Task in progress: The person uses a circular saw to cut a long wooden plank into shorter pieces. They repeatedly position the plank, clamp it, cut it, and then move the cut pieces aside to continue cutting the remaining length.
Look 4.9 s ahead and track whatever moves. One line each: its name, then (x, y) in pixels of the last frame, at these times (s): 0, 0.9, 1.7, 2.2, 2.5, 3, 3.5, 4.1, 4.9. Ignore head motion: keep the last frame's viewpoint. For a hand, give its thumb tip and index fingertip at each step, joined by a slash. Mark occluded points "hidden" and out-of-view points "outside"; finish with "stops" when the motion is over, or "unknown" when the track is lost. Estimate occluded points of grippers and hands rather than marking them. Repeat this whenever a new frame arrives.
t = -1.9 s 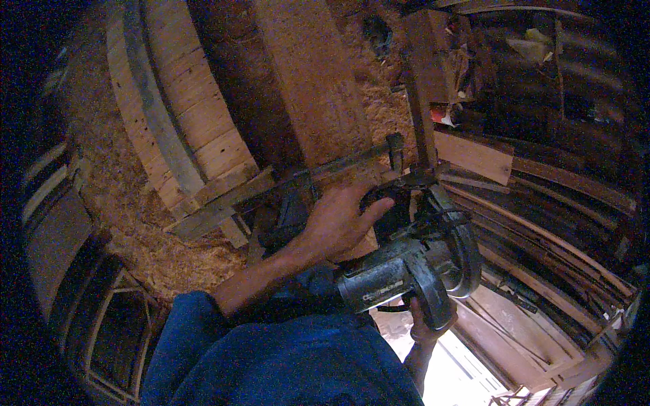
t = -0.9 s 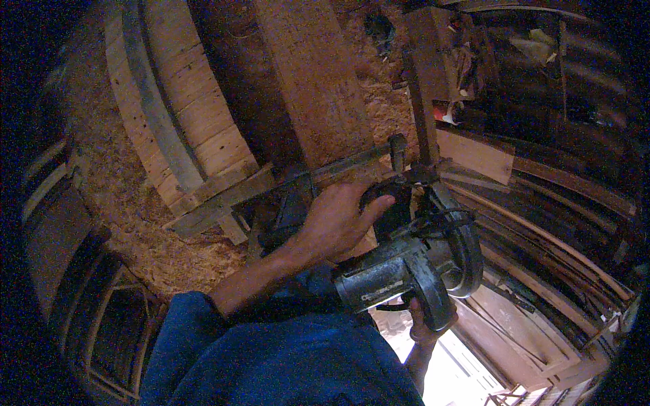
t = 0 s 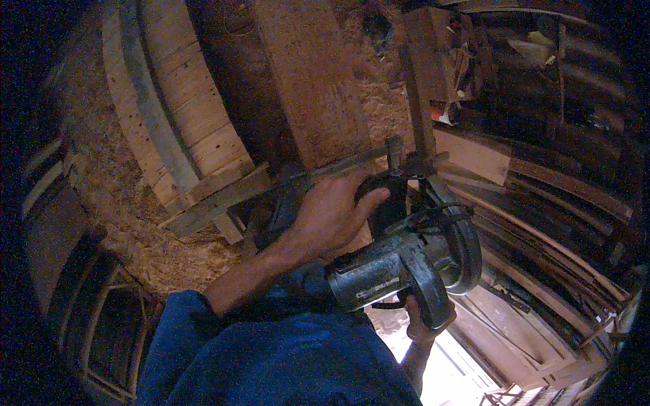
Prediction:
circular saw: (414, 254) (418, 222) (465, 344) (399, 379) (371, 375) (356, 361) (354, 356) (378, 366) (423, 346)
left hand: (382, 194)/(376, 172) (374, 136)/(359, 131) (390, 192)/(387, 172) (416, 180)/(411, 148) (420, 156)/(411, 130) (448, 194)/(430, 158) (446, 196)/(422, 154) (457, 211)/(434, 163) (397, 160)/(384, 152)
right hand: (402, 301)/(437, 296) (413, 267)/(441, 255) (452, 369)/(464, 368) (389, 393)/(390, 392) (369, 383)/(371, 383) (357, 368)/(359, 366) (353, 365)/(355, 362) (375, 376)/(379, 372) (422, 358)/(426, 356)

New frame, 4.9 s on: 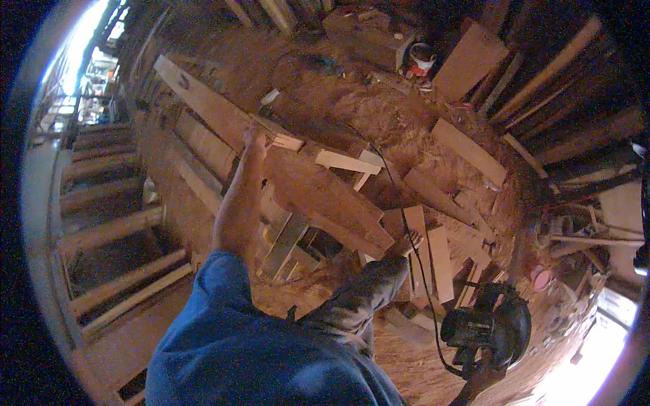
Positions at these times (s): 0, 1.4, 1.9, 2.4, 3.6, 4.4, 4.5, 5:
circular saw: (490, 327) (505, 80) (419, 31) (314, 26) (229, 36) (213, 72) (211, 73) (231, 66)
left hand: (257, 121)/(260, 124) (349, 195)/(348, 193) (391, 234)/(382, 247) (390, 240)/(379, 252) (292, 126)/(316, 136) (302, 121)/(330, 128) (296, 113)/(320, 122) (256, 77)/(271, 81)
right hand: (489, 350)/(502, 347) (501, 62)/(496, 42) (414, 8)/outside (304, 7)/outside (229, 22)/(224, 23) (210, 56)/(206, 61) (209, 54)/(204, 61) (218, 35)/(219, 55)

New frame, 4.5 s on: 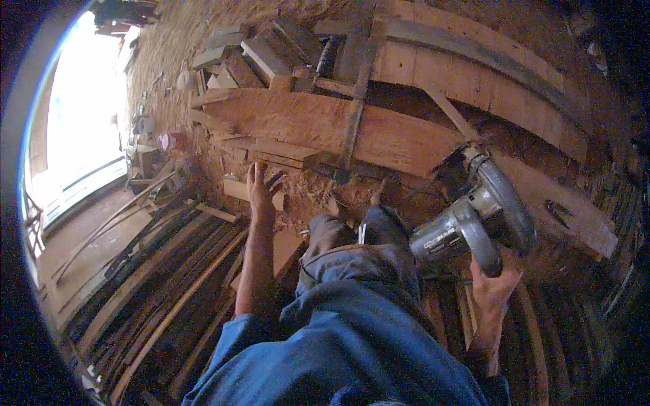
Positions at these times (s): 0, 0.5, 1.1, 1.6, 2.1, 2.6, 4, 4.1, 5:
circular saw: (475, 215) (384, 228) (339, 235) (343, 223) (344, 213) (343, 205) (329, 204) (329, 203) (318, 201)
left hand: (257, 165)/(256, 162) (325, 206)/(326, 198) (288, 208)/(296, 215) (287, 205)/(295, 208) (279, 200)/(291, 205) (276, 192)/(286, 203) (265, 191)/(277, 193) (265, 191)/(276, 192) (257, 192)/(267, 189)
right hand: (477, 259)/(492, 245) (392, 302)/(395, 257) (351, 295)/(349, 267) (364, 288)/(353, 251) (359, 280)/(343, 245) (358, 276)/(345, 239) (341, 268)/(331, 234) (340, 268)/(330, 234) (328, 258)/(316, 229)

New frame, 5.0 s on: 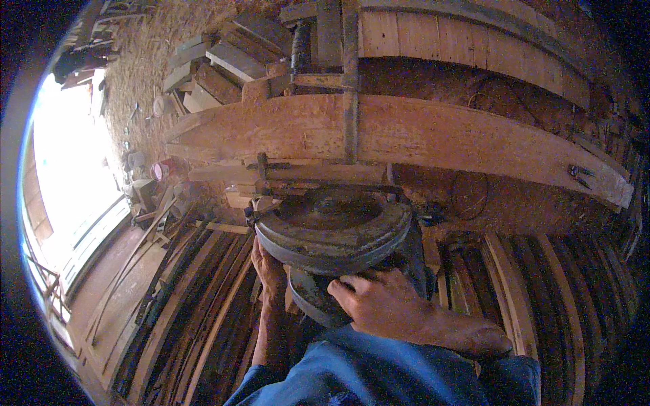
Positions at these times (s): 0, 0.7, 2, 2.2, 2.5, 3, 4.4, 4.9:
circular saw: (331, 242) (317, 240) (268, 233) (263, 233) (250, 227) (198, 225) (560, 167) (550, 171)
left hand: (259, 240)/(270, 229) (248, 236)/(261, 226) (213, 231)/(226, 220) (211, 232)/(222, 221) (211, 230)/(212, 219) (195, 248)/(188, 236) (420, 256)/(400, 243) (401, 263)/(385, 255)
right hand: (355, 315)/(336, 287) (335, 318)/(317, 283) (267, 294)/(253, 271) (256, 289)/(243, 269) (235, 280)/(227, 265) (193, 277)/(180, 261) (578, 212)/(580, 186) (575, 198)/(575, 178)

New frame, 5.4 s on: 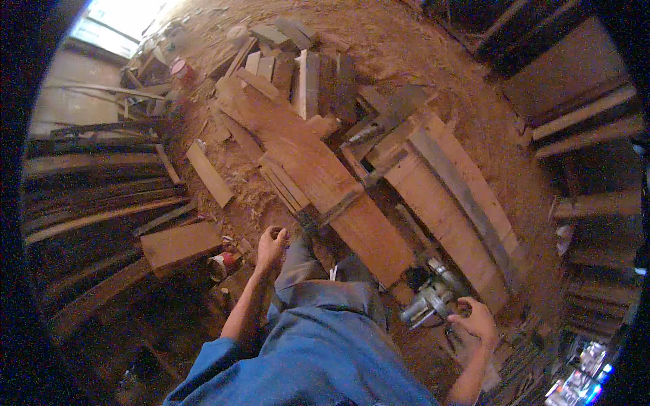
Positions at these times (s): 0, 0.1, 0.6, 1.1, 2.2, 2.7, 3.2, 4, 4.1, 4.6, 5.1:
short wooden board with slotted end: (284, 185) (284, 185) (312, 207) (309, 204) (307, 205) (286, 194) (291, 196) (238, 215) (221, 219) (170, 334) (198, 341)
metal bar clamp: (353, 195) (353, 195) (381, 198) (385, 197) (388, 200) (382, 201) (378, 208) (360, 203) (358, 208) (370, 207) (370, 207)
left hand: (284, 228)/(282, 228) (277, 212)/(276, 214) (293, 200)/(297, 200) (290, 198)/(293, 197) (288, 198)/(287, 193) (294, 210)/(263, 176) (295, 208)/(269, 174) (250, 235)/(219, 193) (232, 244)/(200, 210) (147, 381)/(131, 377) (151, 381)/(142, 368)
right hand: (449, 313)/(459, 298) (447, 279)/(456, 267) (375, 152)/(366, 142) (365, 152)/(360, 143) (362, 150)/(351, 140) (357, 148)/(351, 137) (364, 189)/(365, 164) (346, 176)/(356, 164) (334, 181)/(342, 164) (276, 288)/(262, 269) (320, 299)/(309, 291)

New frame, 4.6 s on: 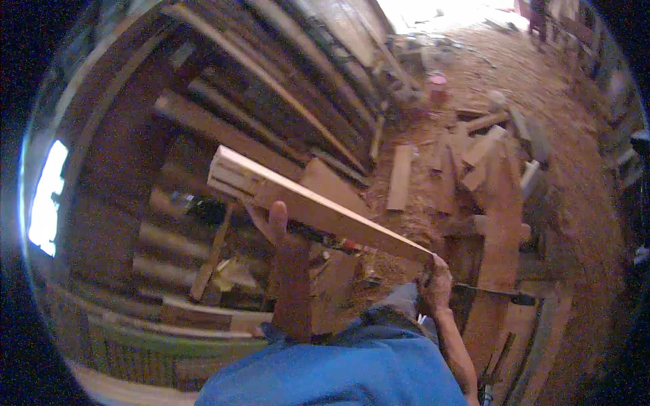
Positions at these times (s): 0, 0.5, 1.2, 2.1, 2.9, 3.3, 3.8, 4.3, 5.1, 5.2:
short wooden board with slotted end: (320, 211) (307, 237) (388, 234) (417, 243) (429, 205) (450, 222) (474, 233) (481, 238) stops
left hand: (280, 206)/(251, 185) (250, 210)/(249, 196) (356, 174)/(365, 174) (413, 179)/(423, 191) (396, 226)/(397, 230) (416, 234)/(420, 233) (477, 227)/(474, 231) (457, 266)/(451, 274) (460, 256)/(460, 260) (462, 254)/(459, 261)
right hand: (421, 275)/(435, 254) (428, 312)/(429, 300) (416, 363)/(413, 367) (382, 370)/(387, 380) (447, 202)/(466, 201) (465, 216)/(484, 218) (488, 242)/(497, 235) (518, 270)/(524, 282) (504, 249)/(517, 242) (512, 267)/(523, 267)

